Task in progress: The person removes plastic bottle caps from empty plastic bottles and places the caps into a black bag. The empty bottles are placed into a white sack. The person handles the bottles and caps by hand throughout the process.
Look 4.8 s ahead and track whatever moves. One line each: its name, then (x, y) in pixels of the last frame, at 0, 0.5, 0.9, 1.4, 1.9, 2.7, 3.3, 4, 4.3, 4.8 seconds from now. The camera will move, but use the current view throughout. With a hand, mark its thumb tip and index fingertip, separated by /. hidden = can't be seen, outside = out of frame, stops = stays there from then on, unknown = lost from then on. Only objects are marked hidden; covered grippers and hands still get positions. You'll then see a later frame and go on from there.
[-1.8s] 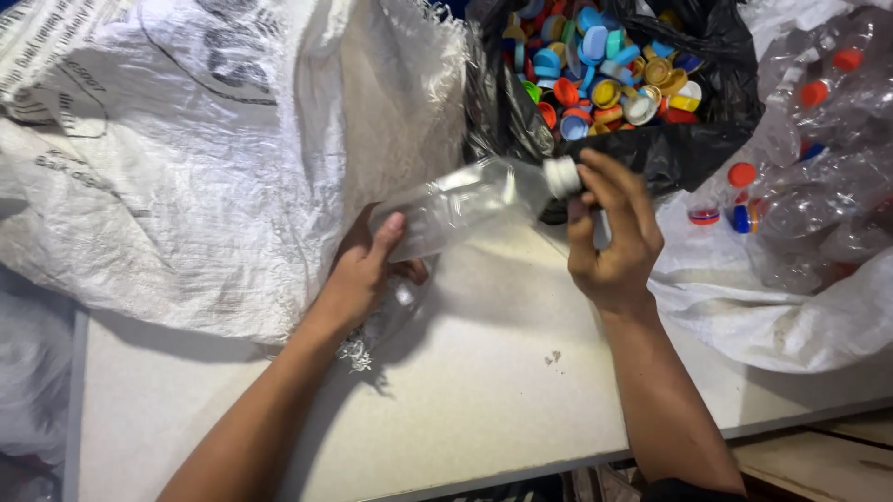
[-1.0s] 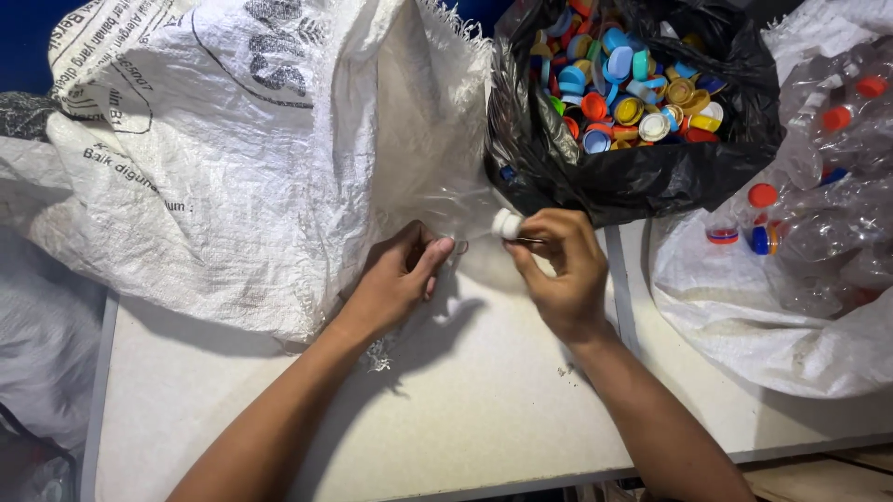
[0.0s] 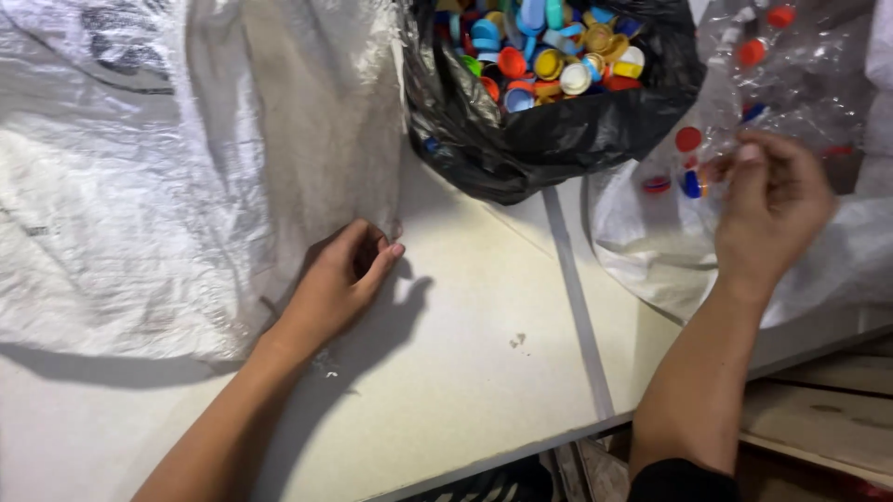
clear bottle with blue neck ring: hidden (714, 188) (831, 120) (408, 252) (402, 231) (412, 236) (290, 158) (279, 137) stops
orange-red bottle cap: (656, 185) (691, 169) (881, 228) (483, 235) (478, 222) (499, 233) (521, 151) (545, 61) stops
clear bottle with red neck ring: hidden hidden hidden (689, 142) (689, 142) (689, 142) (689, 142) (689, 142) (672, 146) (710, 182)
red bottle cap: (688, 138) (688, 138) (688, 138) (688, 138) (688, 138) (688, 138) (688, 138) (688, 138) (636, 182) (689, 153)
left hand: (397, 250)/(377, 252) (405, 260)/(389, 251) (404, 264)/(389, 248) (411, 281)/(344, 186) (356, 250)/(372, 190) (352, 235)/(370, 193) (281, 178)/(344, 226) (304, 189)/(242, 139) (361, 213)/(329, 162) (362, 214)/(297, 149)
right hand: (728, 150)/(725, 142) (685, 180)/(701, 166) (844, 225)/(867, 203) (503, 223)/(482, 231) (499, 204)/(478, 233) (492, 239)/(503, 233) (585, 146)/(647, 93) (630, 170)/(654, 161) (606, 191)/(636, 150) (653, 165)/(672, 131)

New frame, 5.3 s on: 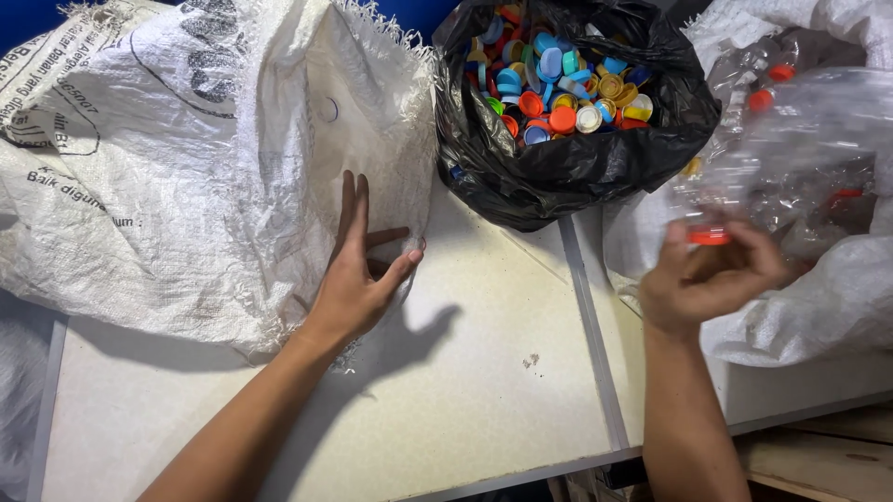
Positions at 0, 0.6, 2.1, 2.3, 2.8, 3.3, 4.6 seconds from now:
clear bottle with red neck ring: (767, 146) (435, 231) (447, 284) (444, 273) (362, 221) (348, 169) (348, 169)
red bottle cap: (709, 236) (490, 270) (513, 283) (511, 267) (560, 216) (584, 121) (584, 121)
left hand: (421, 253)/(355, 171) (445, 306)/(381, 174) (421, 262)/(420, 277) (414, 256)/(415, 276) (341, 217)/(368, 221) (392, 237)/(317, 163) (418, 259)/(417, 228)
right hand: (678, 227)/(734, 225) (490, 288)/(489, 259) (499, 301)/(517, 275) (492, 280)/(514, 265) (540, 226)/(566, 203) (622, 164)/(663, 120) (695, 222)/(708, 200)

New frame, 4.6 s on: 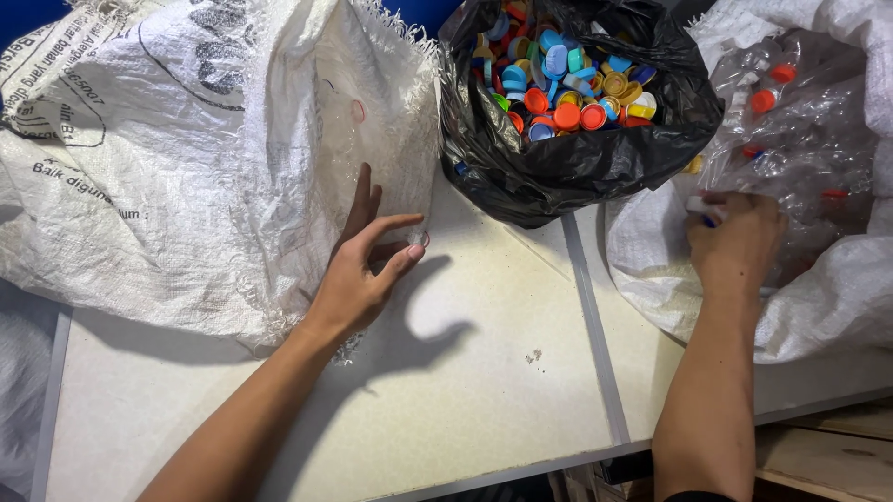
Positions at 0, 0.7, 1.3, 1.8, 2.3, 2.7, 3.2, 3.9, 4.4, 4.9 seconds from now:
clear bottle with orange neck ring: hidden (693, 243) (675, 249) (479, 244) (462, 261) (456, 256) (461, 259) (437, 247) (365, 167) (367, 163)
dark blue bottle cap: (707, 220) (676, 227) (651, 232) (545, 220) (529, 255) (520, 262) (526, 269) (544, 250) (595, 205) (557, 172)
left hand: (423, 253)/(423, 222) (429, 258)/(429, 232) (432, 261)/(428, 228) (446, 287)/(422, 197) (446, 294)/(444, 230) (445, 283)/(426, 234) (448, 284)/(444, 239) (403, 237)/(421, 257) (341, 207)/(369, 187) (394, 223)/(352, 167)
right hand: (700, 220)/(713, 199) (623, 225)/(674, 176) (623, 235)/(633, 211) (556, 230)/(546, 211) (536, 215)/(520, 238) (529, 229)/(494, 261) (531, 243)/(506, 257) (493, 276)/(505, 258) (558, 221)/(607, 229) (589, 198)/(614, 188)

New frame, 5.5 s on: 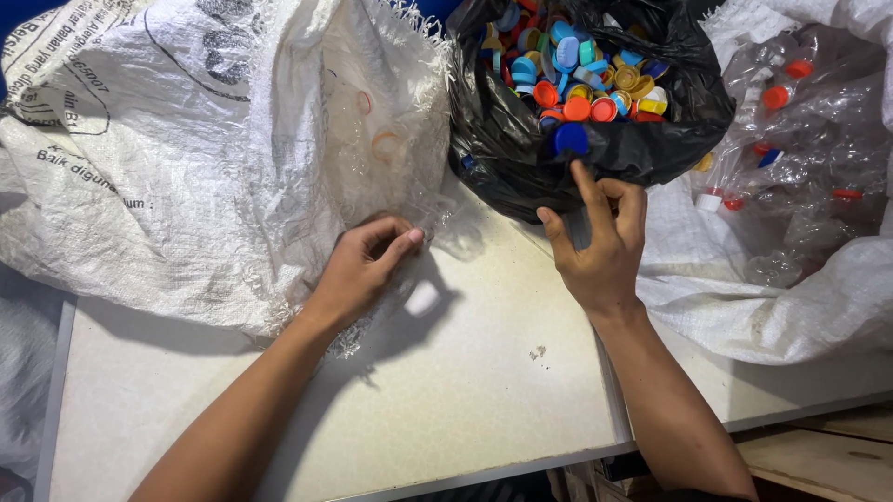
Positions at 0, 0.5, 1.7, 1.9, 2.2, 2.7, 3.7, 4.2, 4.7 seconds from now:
clear bottle with orange neck ring: (405, 195) (359, 143) stops
dark blue bottle cap: (571, 139) (554, 183) (604, 137) (637, 136) (633, 109) stops
clear plastic bottle: hidden hidden hidden hidden hidden hidden hidden (765, 216) (743, 211)
left hand: (417, 238)/(416, 247) (433, 258)/(432, 212) (430, 254)/(419, 198) (430, 254)/(422, 203) (430, 254)/(422, 208) (430, 250)/(423, 216) (432, 255)/(428, 238) stops
right hand: (539, 214)/(574, 181) (537, 215)/(566, 196) (613, 190)/(640, 140) (630, 182)/(654, 146) (612, 169)/(639, 119) (697, 219)/(736, 188) (744, 211)/(753, 193) (740, 216)/(764, 197) (715, 213)/(751, 191)

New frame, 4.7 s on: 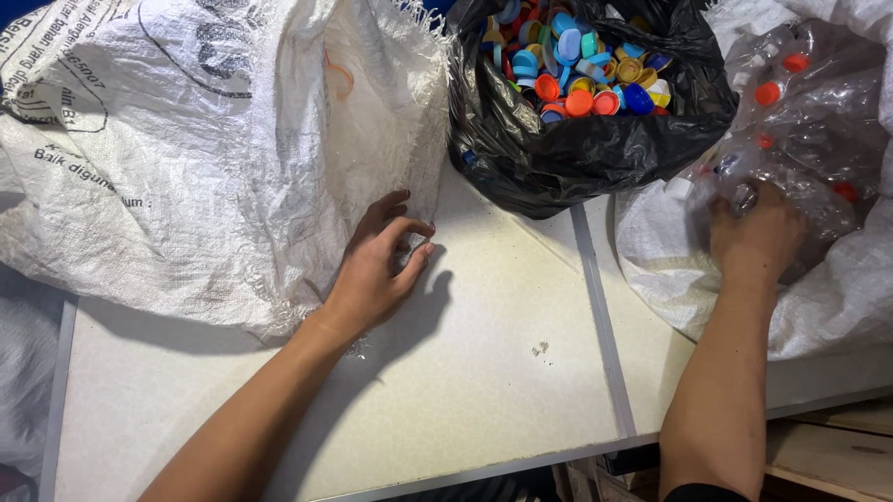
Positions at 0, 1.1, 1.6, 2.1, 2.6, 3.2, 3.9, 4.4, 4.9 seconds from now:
clear plastic bottle: (746, 202) (466, 257) (468, 249) (465, 255) (400, 201) (383, 161) hidden hidden hidden
red bottle cap: hidden hidden hidden (520, 259) (559, 237) (626, 54) stops
small clear bottle with red neck ring: hidden hidden hidden hidden hidden hidden hidden (784, 150) (713, 138)
red bottle cap: hidden hidden hidden hidden hidden hidden hidden (791, 109) (722, 81)
left hand: (433, 251)/(427, 233) (446, 287)/(457, 229) (449, 263)/(445, 225) (436, 250)/(436, 252) (373, 203)/(408, 245) (359, 184)/(408, 202) (397, 211)/(415, 215) (399, 212)/(416, 216) (420, 236)/(427, 232)
right hand: (719, 205)/(756, 182) (527, 232)/(490, 246) (525, 235)/(545, 275) (505, 269)/(535, 278) (533, 254)/(562, 215) (718, 130)/(734, 116) (717, 211)/(725, 178) (767, 184)/(809, 139) (682, 170)/(720, 141)

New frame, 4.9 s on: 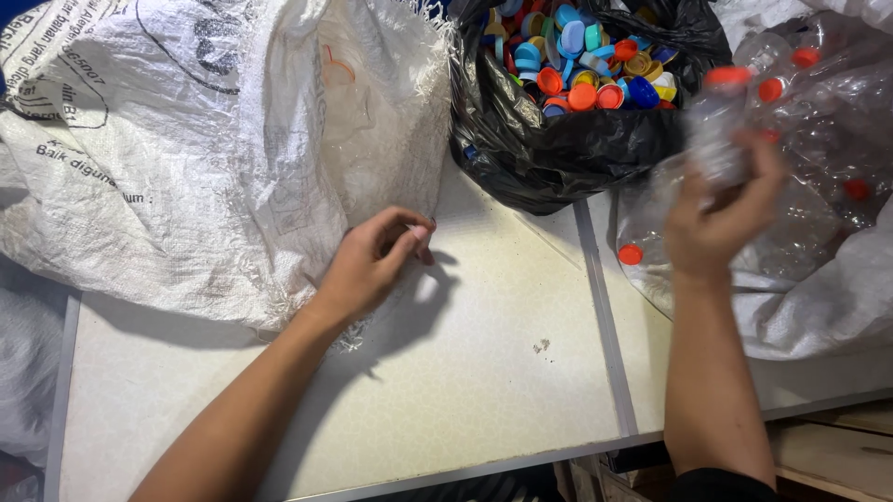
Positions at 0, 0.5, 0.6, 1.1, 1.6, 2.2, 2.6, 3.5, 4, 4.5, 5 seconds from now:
small clear bottle with red neck ring: (719, 137) (439, 259) (433, 255) (431, 264) (437, 274) (437, 264) (438, 266) (435, 267) (432, 267) (367, 210) (357, 199)
red bottle cap: (727, 78) (447, 203) (460, 211) (476, 250) (476, 257) (481, 251) (481, 254) (478, 258) (477, 260) (689, 252) hidden
left hand: (422, 237)/(429, 234) (437, 260)/(436, 248) (429, 255)/(436, 247) (438, 268)/(433, 269) (445, 275)/(434, 281) (441, 265)/(434, 266) (442, 265)/(432, 280) (450, 268)/(440, 275) (442, 261)/(431, 287) (340, 188)/(383, 194) (378, 214)/(372, 207)
right hand: (687, 169)/(726, 139) (452, 305)/(448, 235) (473, 268)/(468, 241) (462, 269)/(467, 244) (464, 264)/(494, 268) (469, 275)/(480, 252) (468, 278)/(478, 254) (470, 253)/(497, 278) (474, 279)/(476, 249) (670, 232)/(724, 226) (710, 164)/(726, 155)

